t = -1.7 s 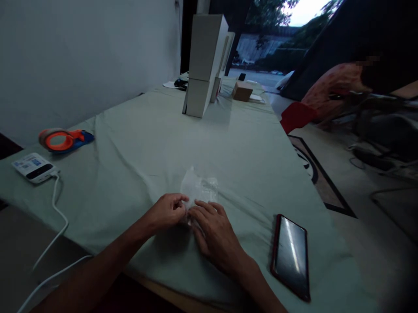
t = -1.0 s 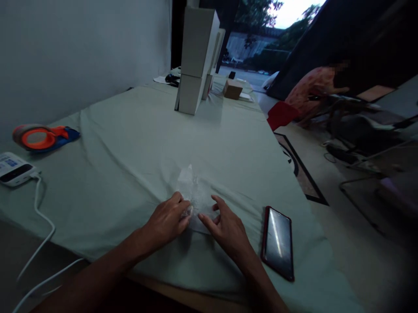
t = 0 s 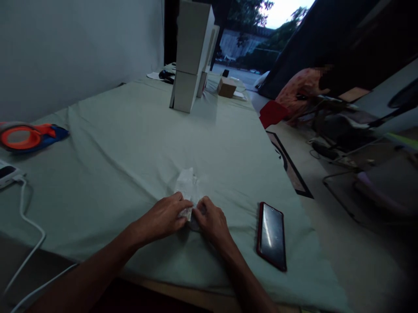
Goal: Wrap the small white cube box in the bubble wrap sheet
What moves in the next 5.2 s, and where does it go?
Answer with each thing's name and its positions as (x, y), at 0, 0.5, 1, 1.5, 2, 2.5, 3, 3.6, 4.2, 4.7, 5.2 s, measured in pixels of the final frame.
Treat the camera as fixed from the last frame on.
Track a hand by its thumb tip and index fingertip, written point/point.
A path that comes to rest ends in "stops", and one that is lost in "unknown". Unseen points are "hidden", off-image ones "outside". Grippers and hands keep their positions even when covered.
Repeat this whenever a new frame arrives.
clear bubble wrap sheet: (190, 197) (189, 196) (190, 194) (186, 190) (186, 189) (187, 198) (187, 200) (187, 193) (183, 207) (182, 209) (181, 200)
left hand: (183, 217)/(194, 209) (183, 217)/(195, 210) (183, 217)/(192, 207) (187, 214)/(190, 187) (182, 216)/(190, 190) (181, 215)/(187, 186) (182, 214)/(192, 190) (181, 216)/(192, 201) (178, 214)/(178, 202) (177, 207)/(183, 196) (180, 208)/(178, 182)
right hand: (197, 209)/(197, 209) (198, 202)/(209, 183) (194, 197)/(203, 187) (191, 214)/(197, 191) (194, 210)/(196, 185) (197, 187)/(181, 179) (189, 184)/(179, 173) (190, 179)/(193, 172) (194, 209)/(186, 206) (193, 213)/(182, 207) (186, 194)/(185, 199)

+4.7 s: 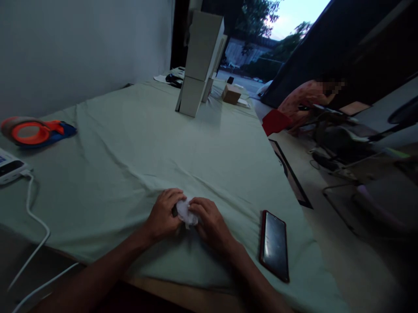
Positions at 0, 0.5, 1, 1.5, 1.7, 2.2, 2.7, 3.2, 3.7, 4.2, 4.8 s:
clear bubble wrap sheet: (187, 213) (186, 205) (185, 206) (186, 208) (183, 206) (182, 205) (183, 206) stops
small white cube box with red logo: hidden (185, 212) (184, 214) (185, 214) (184, 212) (182, 209) (183, 212) (183, 210) (185, 202) (187, 204) (186, 205)
left hand: (181, 211)/(188, 200) (185, 213)/(183, 185) (187, 211)/(183, 185) (185, 210)/(182, 184) (184, 208)/(184, 184) (183, 202)/(182, 184) (182, 205)/(182, 186) (174, 202)/(175, 186) (177, 210)/(181, 203) (179, 212)/(183, 206) (176, 209)/(178, 195)
right hand: (197, 218)/(187, 211) (191, 199)/(189, 203) (189, 208)/(191, 192) (192, 202)/(191, 194) (190, 199)/(187, 204) (187, 215)/(182, 204) (187, 215)/(186, 205) (203, 209)/(200, 200) (195, 215)/(197, 197) (190, 218)/(187, 204) (200, 211)/(200, 200)

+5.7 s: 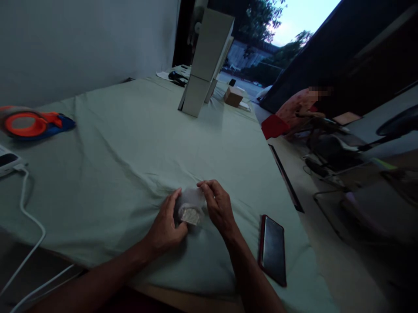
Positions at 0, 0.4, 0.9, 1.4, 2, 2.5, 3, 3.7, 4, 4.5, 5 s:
clear bubble wrap sheet: (191, 206) (190, 211) (183, 220) (195, 211) (191, 212) (192, 212) (195, 204) (189, 217) (191, 221) (186, 218) (188, 217)
small white cube box with red logo: (190, 217) (193, 218) (196, 220) (201, 222) (201, 222) (201, 222) (201, 222) (201, 222) (197, 220) (218, 211) (227, 211)
left hand: (183, 221)/(180, 190) (185, 217)/(189, 199) (180, 197)/(191, 191) (179, 196)/(186, 188) (174, 197)/(172, 185) (173, 199)/(173, 185) (172, 191)/(170, 177) (163, 228)/(162, 222) (165, 235)/(185, 206) (186, 249)/(190, 209) (186, 253)/(191, 214)
right hand: (204, 184)/(199, 188) (207, 169)/(203, 178) (187, 204)/(191, 193) (213, 194)/(208, 197) (208, 196)/(206, 201) (208, 201)/(206, 196) (218, 195)/(225, 185) (197, 244)/(200, 251) (199, 226)/(198, 217) (212, 214)/(215, 198) (222, 213)/(220, 199)

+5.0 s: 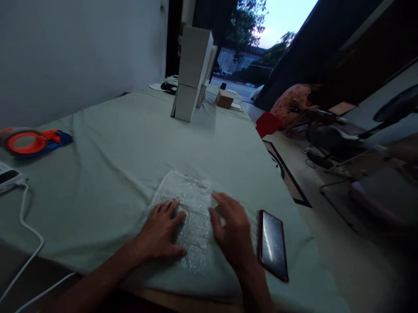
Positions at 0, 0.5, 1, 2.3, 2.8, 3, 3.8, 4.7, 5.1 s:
clear bubble wrap sheet: (183, 217) (182, 209) (176, 210) (167, 209) (163, 209) (162, 210) (164, 207) (167, 205) (169, 206)
small white cube box with red logo: (217, 207) (226, 208) stops
smartphone in red case: (273, 244) (273, 244) (273, 244) (196, 216) (186, 217) (186, 220) (185, 222) (189, 223) (189, 224)
left hand: (182, 254)/(186, 215) (184, 247)/(186, 212) (191, 255)/(194, 221) (183, 224)/(193, 202) (181, 205)/(190, 204) (181, 204)/(194, 205) (175, 201)/(192, 206) stops
right hand: (212, 208)/(209, 195) (203, 216)/(195, 208) (231, 240)/(227, 229) (194, 234)/(206, 205) (184, 233)/(200, 206) (199, 223)/(203, 207) (200, 225)/(197, 212) (208, 242)/(199, 239) (206, 249)/(197, 243)

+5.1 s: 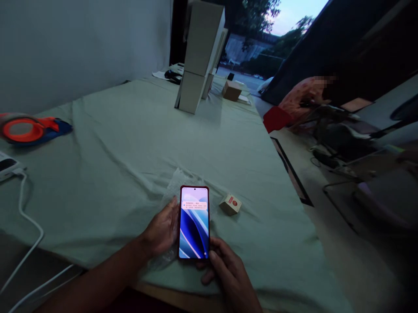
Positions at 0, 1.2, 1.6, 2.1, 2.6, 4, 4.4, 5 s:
clear bubble wrap sheet: (172, 202) (182, 220) (185, 218) (178, 215) (184, 215) (180, 213) (183, 212) (184, 210)
small white cube box with red logo: (231, 205) (231, 205) (231, 205) (231, 205) (231, 205) (190, 209) (186, 211) (186, 212)
smartphone in red case: (194, 223) (283, 239) stops
left hand: (181, 196)/(199, 201) (180, 200)/(199, 210) (185, 205)/(204, 216) (218, 295)/(226, 263) (188, 252)/(193, 230) (173, 245)/(179, 207) (171, 246)/(179, 207) (162, 238)/(175, 230)
right hand: (210, 248)/(200, 240) (298, 266)/(293, 258) (321, 264)/(317, 264) (211, 232)/(200, 229) (211, 231)/(202, 220) (191, 218)/(190, 200) (189, 222)/(190, 199) (192, 224)/(191, 200)

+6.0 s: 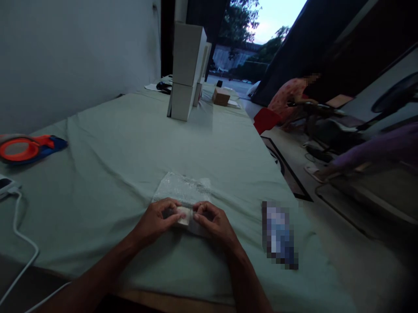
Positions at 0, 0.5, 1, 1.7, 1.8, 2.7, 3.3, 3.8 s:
clear bubble wrap sheet: (184, 202) (185, 209) (186, 201) (176, 201) (175, 201) (182, 197) (187, 201) (193, 216)
left hand: (182, 213)/(176, 216) (181, 217)/(179, 218) (174, 215)/(177, 206) (158, 210)/(154, 201) (161, 210)/(157, 204) (166, 212)/(162, 212) (175, 217)/(181, 214) (181, 225)/(189, 219)
right hand: (195, 215)/(199, 219) (195, 218)/(198, 219) (181, 228)/(179, 227) (179, 224)/(173, 218) (178, 224)/(173, 220) (178, 229)/(174, 224) (186, 237)/(180, 233) (204, 225)/(205, 217)

